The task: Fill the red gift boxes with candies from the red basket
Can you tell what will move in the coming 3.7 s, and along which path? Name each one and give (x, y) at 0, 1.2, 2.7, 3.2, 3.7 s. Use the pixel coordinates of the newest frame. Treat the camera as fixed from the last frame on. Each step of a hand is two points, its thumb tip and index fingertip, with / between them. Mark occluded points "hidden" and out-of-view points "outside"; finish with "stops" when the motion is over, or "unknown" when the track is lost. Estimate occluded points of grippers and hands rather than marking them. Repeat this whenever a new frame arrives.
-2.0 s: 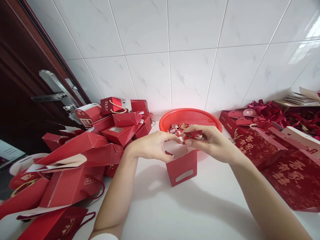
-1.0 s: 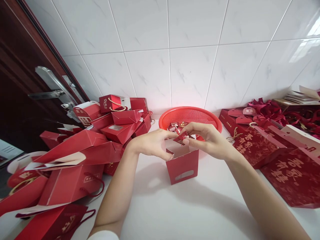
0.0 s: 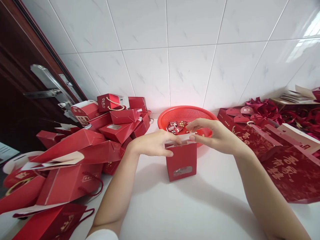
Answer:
red gift box with window: (182, 161) (189, 145) hidden outside hidden
left hand: (173, 155)/(186, 147) (176, 122)/(176, 120) (183, 130)/(182, 136) (183, 131)/(181, 137) (180, 130)/(180, 137)
right hand: (190, 135)/(188, 132) (197, 122)/(188, 117) unknown

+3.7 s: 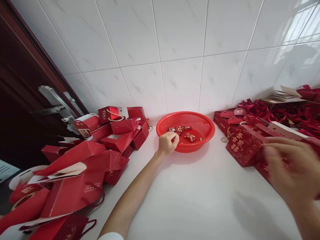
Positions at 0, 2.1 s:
red gift box with rope handle: (111, 115) (102, 112)
left hand: (177, 135)/(177, 142) (105, 103)/(106, 103)

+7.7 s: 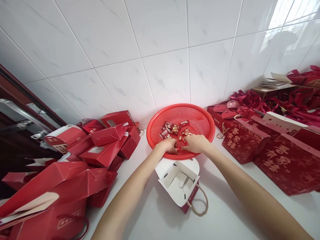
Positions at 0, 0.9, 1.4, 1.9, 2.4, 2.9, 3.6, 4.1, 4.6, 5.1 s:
left hand: (176, 155)/(175, 150) (183, 141)/(184, 136) (185, 138)/(185, 134) (182, 135)/(182, 126) (183, 135)/(183, 127) (182, 133)/(184, 129) (182, 132)/(183, 133) (180, 131)/(182, 132) (176, 124)/(179, 127) (176, 133)/(179, 133)
right hand: (182, 147)/(184, 144) (187, 134)/(188, 136) (184, 132)/(188, 134) (186, 126)/(189, 129) (186, 125)/(188, 129) (182, 125)/(187, 130) (183, 126)/(190, 131) (183, 128)/(188, 130) (184, 127)/(189, 129) (186, 124)/(191, 127)

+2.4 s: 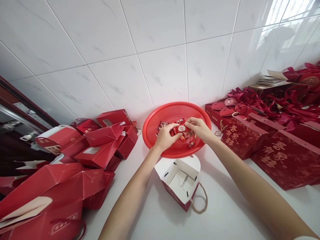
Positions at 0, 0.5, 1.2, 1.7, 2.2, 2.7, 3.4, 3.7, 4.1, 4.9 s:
bunch of red wrapped candies: (182, 129) (184, 130) (184, 131) (183, 131) (184, 130) (189, 129) (194, 125) (194, 127) (191, 125) (185, 133)
left hand: (182, 134)/(181, 126) (181, 132)/(182, 127) (180, 131)/(182, 132) (179, 129)/(181, 131) (174, 122)/(178, 125) (175, 132)/(177, 132) (179, 151)/(185, 153) (192, 152)/(195, 151) (179, 136)/(179, 138) (175, 134)/(177, 133)
right hand: (185, 124)/(187, 127) (181, 124)/(186, 129) (182, 125)/(188, 129) (182, 127)/(187, 129) (183, 126)/(188, 128) (185, 123)/(190, 125) (187, 117)/(192, 121) (187, 118)/(192, 123) (185, 118)/(191, 123) (181, 131)/(185, 134)

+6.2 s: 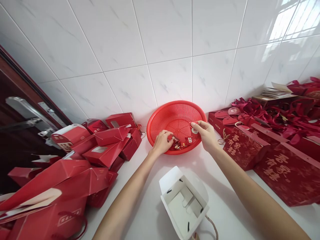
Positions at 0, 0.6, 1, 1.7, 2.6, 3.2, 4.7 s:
red plastic basket: (177, 127) (173, 125) (174, 121) (163, 120) (164, 121) stops
bunch of red wrapped candies: (194, 130) (193, 133) (189, 140) (188, 147) (188, 145) (187, 143) (181, 147)
red and white wrapped candy: hidden hidden hidden hidden (163, 135) (167, 135) (175, 145)
left hand: (171, 140)/(173, 135) (175, 143)/(175, 134) (174, 138)/(173, 127) (167, 137)/(165, 128) (163, 141)/(164, 131) (167, 131)/(167, 131) (164, 136)/(168, 132)
right hand: (191, 122)/(194, 128) (188, 126)/(195, 133) (184, 134)/(188, 139) (182, 140)/(184, 144) (185, 145)/(185, 144) (185, 144)/(185, 140) (178, 147)/(180, 145)

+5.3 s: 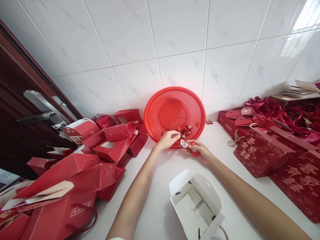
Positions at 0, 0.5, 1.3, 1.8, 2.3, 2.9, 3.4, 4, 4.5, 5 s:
red gift box with rope handle: (197, 206) (197, 206) (197, 206) (197, 206) (197, 206) (197, 206) (197, 206) (189, 192) (192, 184) (191, 188)
bunch of red wrapped candies: (190, 147) (197, 167) (187, 190) (187, 190) (187, 190) (187, 190) (187, 190) (190, 192) (191, 179) (189, 189)
red and white wrapped candy: (184, 144) (191, 177) (193, 206) hidden hidden hidden hidden hidden hidden hidden
orange-red wrapped candy: hidden hidden hidden hidden (182, 130) (187, 135) (185, 185) (183, 186) (185, 172) (189, 183)
left hand: (180, 137)/(182, 136) (183, 136)/(185, 133) (179, 160)/(182, 159) (176, 128)/(179, 129) (186, 131)/(184, 128) (186, 133)/(184, 129) (183, 160)/(187, 155) (177, 185)/(187, 167) (177, 177)/(188, 155) (184, 183)/(191, 165)
right hand: (187, 146)/(186, 142) (197, 174)/(190, 166) (187, 167)/(180, 164) (234, 131)/(226, 132) (253, 127)/(238, 129) (223, 134)/(217, 136) (202, 156)/(198, 153) (204, 181)/(196, 172) (211, 187)/(195, 172) (212, 191)/(199, 172)

